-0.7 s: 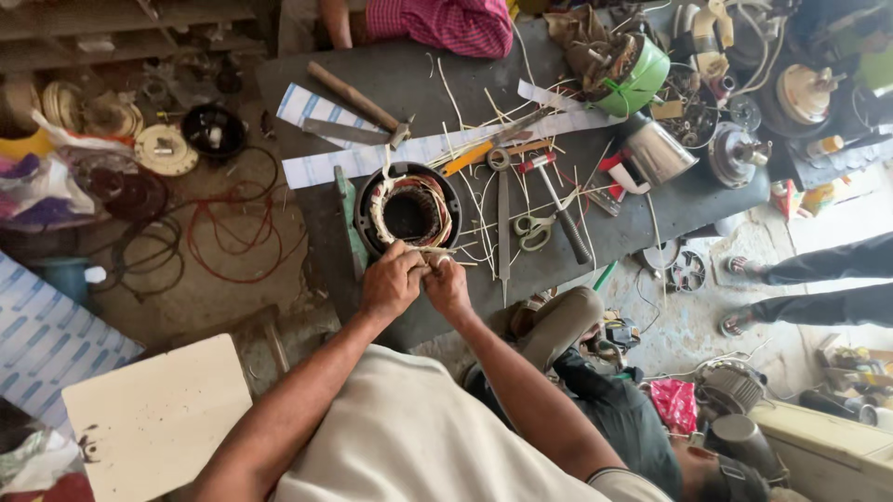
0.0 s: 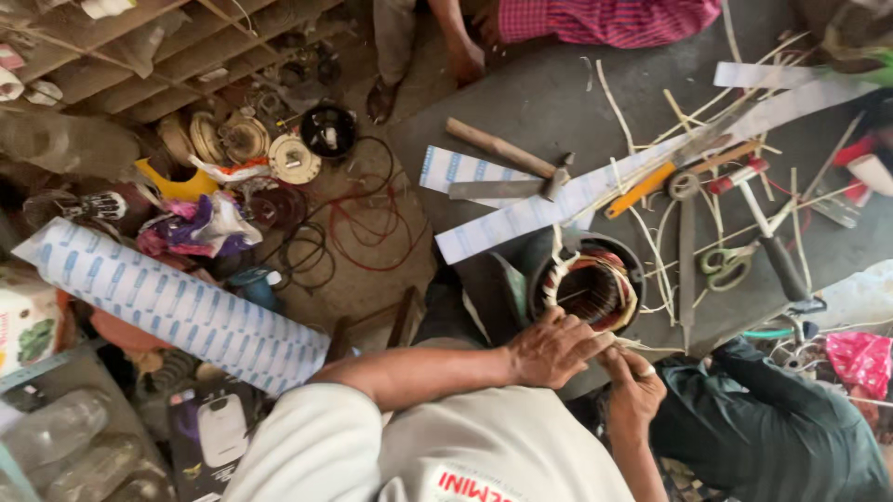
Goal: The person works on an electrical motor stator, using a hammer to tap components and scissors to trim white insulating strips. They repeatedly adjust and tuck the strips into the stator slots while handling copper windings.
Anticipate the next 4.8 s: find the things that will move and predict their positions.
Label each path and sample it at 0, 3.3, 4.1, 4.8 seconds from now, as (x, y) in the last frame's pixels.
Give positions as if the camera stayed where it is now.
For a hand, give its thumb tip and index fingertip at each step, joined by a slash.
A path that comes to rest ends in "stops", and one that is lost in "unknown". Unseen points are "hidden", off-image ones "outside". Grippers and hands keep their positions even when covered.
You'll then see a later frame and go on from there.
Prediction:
left hand: (585, 367)/(613, 338) (610, 142)/(605, 147) (481, 365)/(475, 356) (584, 291)/(581, 269)
right hand: (614, 353)/(615, 349) (573, 347)/(570, 352) (589, 320)/(583, 320) (596, 337)/(590, 334)

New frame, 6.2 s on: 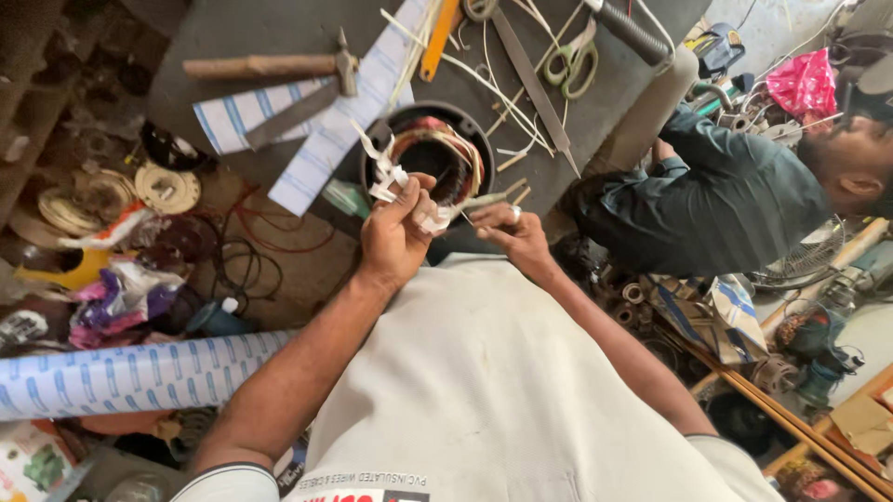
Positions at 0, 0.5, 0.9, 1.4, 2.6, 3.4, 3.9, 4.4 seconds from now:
white cloth binding tape: (405, 195) (396, 176) (392, 175) (390, 228) (453, 235) (458, 221) (460, 220) (441, 217)
left hand: (410, 176)/(429, 181) (405, 161)/(421, 166) (400, 163)/(418, 166) (324, 292)/(290, 305) (450, 238)/(452, 230) (455, 220)/(457, 213) (445, 227)/(457, 228) (445, 209)/(440, 207)
right hand: (482, 233)/(478, 226) (471, 227)/(467, 222) (462, 214)/(459, 209) (468, 216)/(463, 213) (465, 211)/(464, 206) (460, 228)/(466, 210) (465, 219)/(458, 210) (463, 229)/(463, 216)

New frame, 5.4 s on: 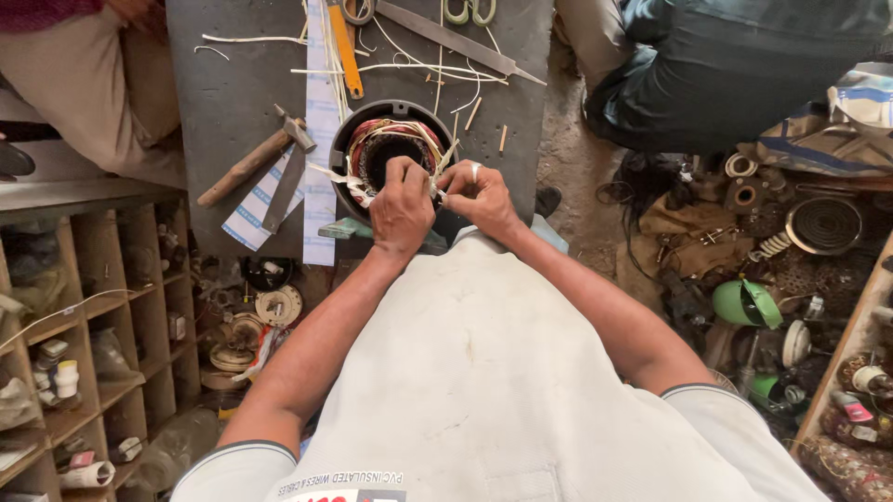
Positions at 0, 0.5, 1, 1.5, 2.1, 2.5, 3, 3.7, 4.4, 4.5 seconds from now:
left hand: (425, 180)/(420, 181) (428, 188)/(430, 183) (433, 198)/(437, 187) (440, 193)/(438, 189) (437, 190)/(434, 185) (434, 183)/(432, 181) (432, 182)/(436, 175) (426, 182)/(428, 186) (433, 184)/(434, 189) (433, 186)/(434, 189)
right hand: (448, 200)/(451, 201) (450, 188)/(445, 178) (446, 191)/(453, 177) (448, 196)/(449, 167) (449, 177)/(446, 179) (444, 197)/(452, 162) (447, 185)/(463, 151) (447, 186)/(446, 177) stops

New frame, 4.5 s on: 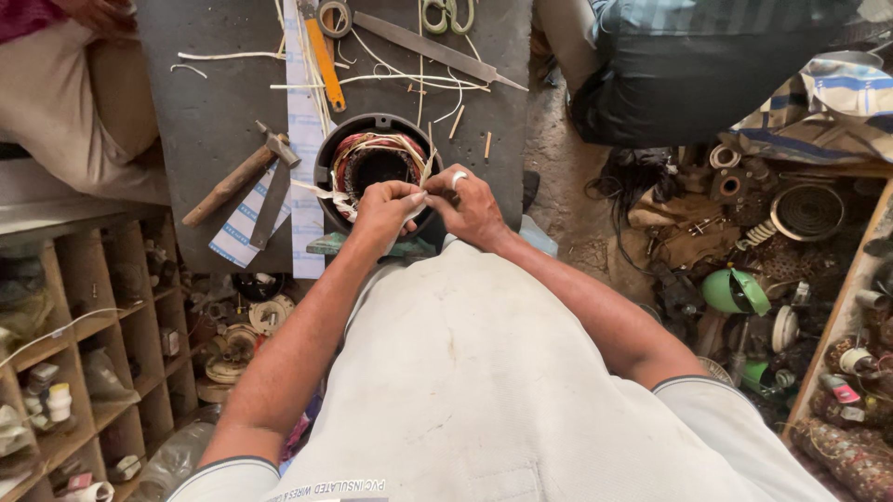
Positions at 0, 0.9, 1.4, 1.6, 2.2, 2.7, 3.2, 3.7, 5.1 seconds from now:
left hand: (421, 194)/(423, 197) (419, 200)/(413, 198) (406, 197)/(402, 198) (409, 195)/(408, 194) (417, 205)/(413, 189) (422, 204)/(416, 182) (419, 203)/(415, 182) (413, 199)/(409, 191) (407, 188)/(405, 186)
right hand: (431, 196)/(432, 189) (431, 204)/(429, 196) (426, 209)/(426, 203) (427, 211)/(426, 205) (433, 197)/(430, 192) (432, 190)/(428, 187) (426, 192)/(431, 178) (424, 194)/(420, 189) (415, 193)/(424, 153)

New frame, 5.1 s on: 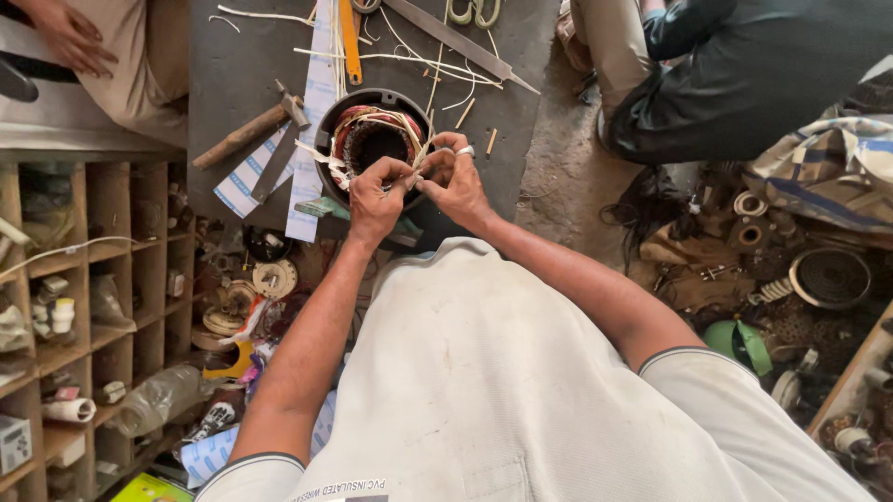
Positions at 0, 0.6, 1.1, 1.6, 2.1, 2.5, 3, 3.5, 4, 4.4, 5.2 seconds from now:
white cloth binding tape: (413, 179) (423, 181) (420, 184) (424, 187) (415, 199) (418, 195) (427, 194) (417, 200) (415, 206) (418, 200) (430, 191)
left hand: (410, 175)/(409, 173) (418, 178)/(418, 175) (419, 180)/(420, 181) (428, 181)/(428, 181) (432, 180)/(430, 183) (432, 179)/(429, 183) (436, 183)/(431, 186) (436, 181)/(433, 185) (438, 182)/(434, 186) (437, 181)/(434, 184) (428, 185)/(429, 183)
right hand: (419, 182)/(435, 145) (431, 182)/(458, 149) (435, 185)/(461, 155) (431, 189)/(435, 186) (433, 186)/(439, 183) (433, 188)/(439, 186) (441, 180)/(445, 189) (433, 193)/(435, 186) (435, 191)/(437, 185) (431, 191)/(436, 184) (449, 190)/(451, 187)

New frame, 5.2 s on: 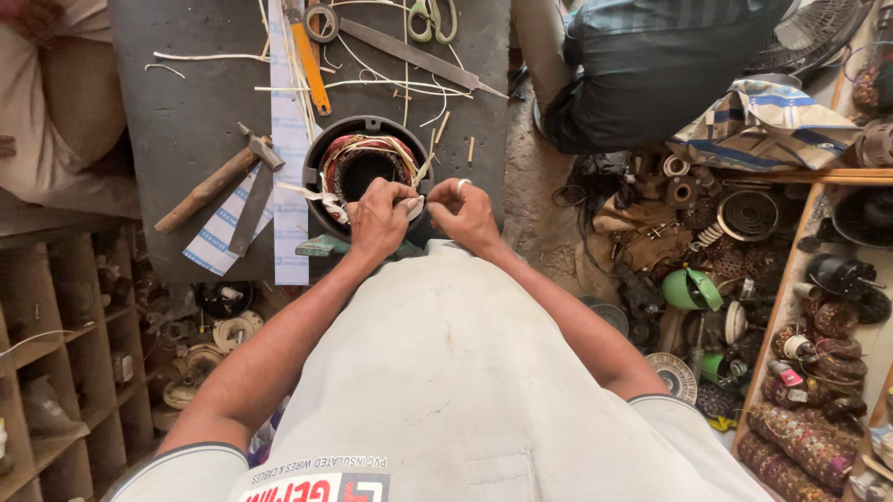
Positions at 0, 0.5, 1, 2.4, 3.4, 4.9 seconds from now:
left hand: (413, 202)/(413, 200) (416, 200)/(413, 200) (417, 205)/(414, 202) (418, 207)/(416, 205) (400, 200)/(395, 203) (417, 208)/(417, 206)
right hand: (435, 203)/(435, 199) (425, 202)/(427, 196) (425, 200)/(426, 195) (436, 200)/(435, 198) (445, 216)/(437, 201) (442, 215)/(441, 223)

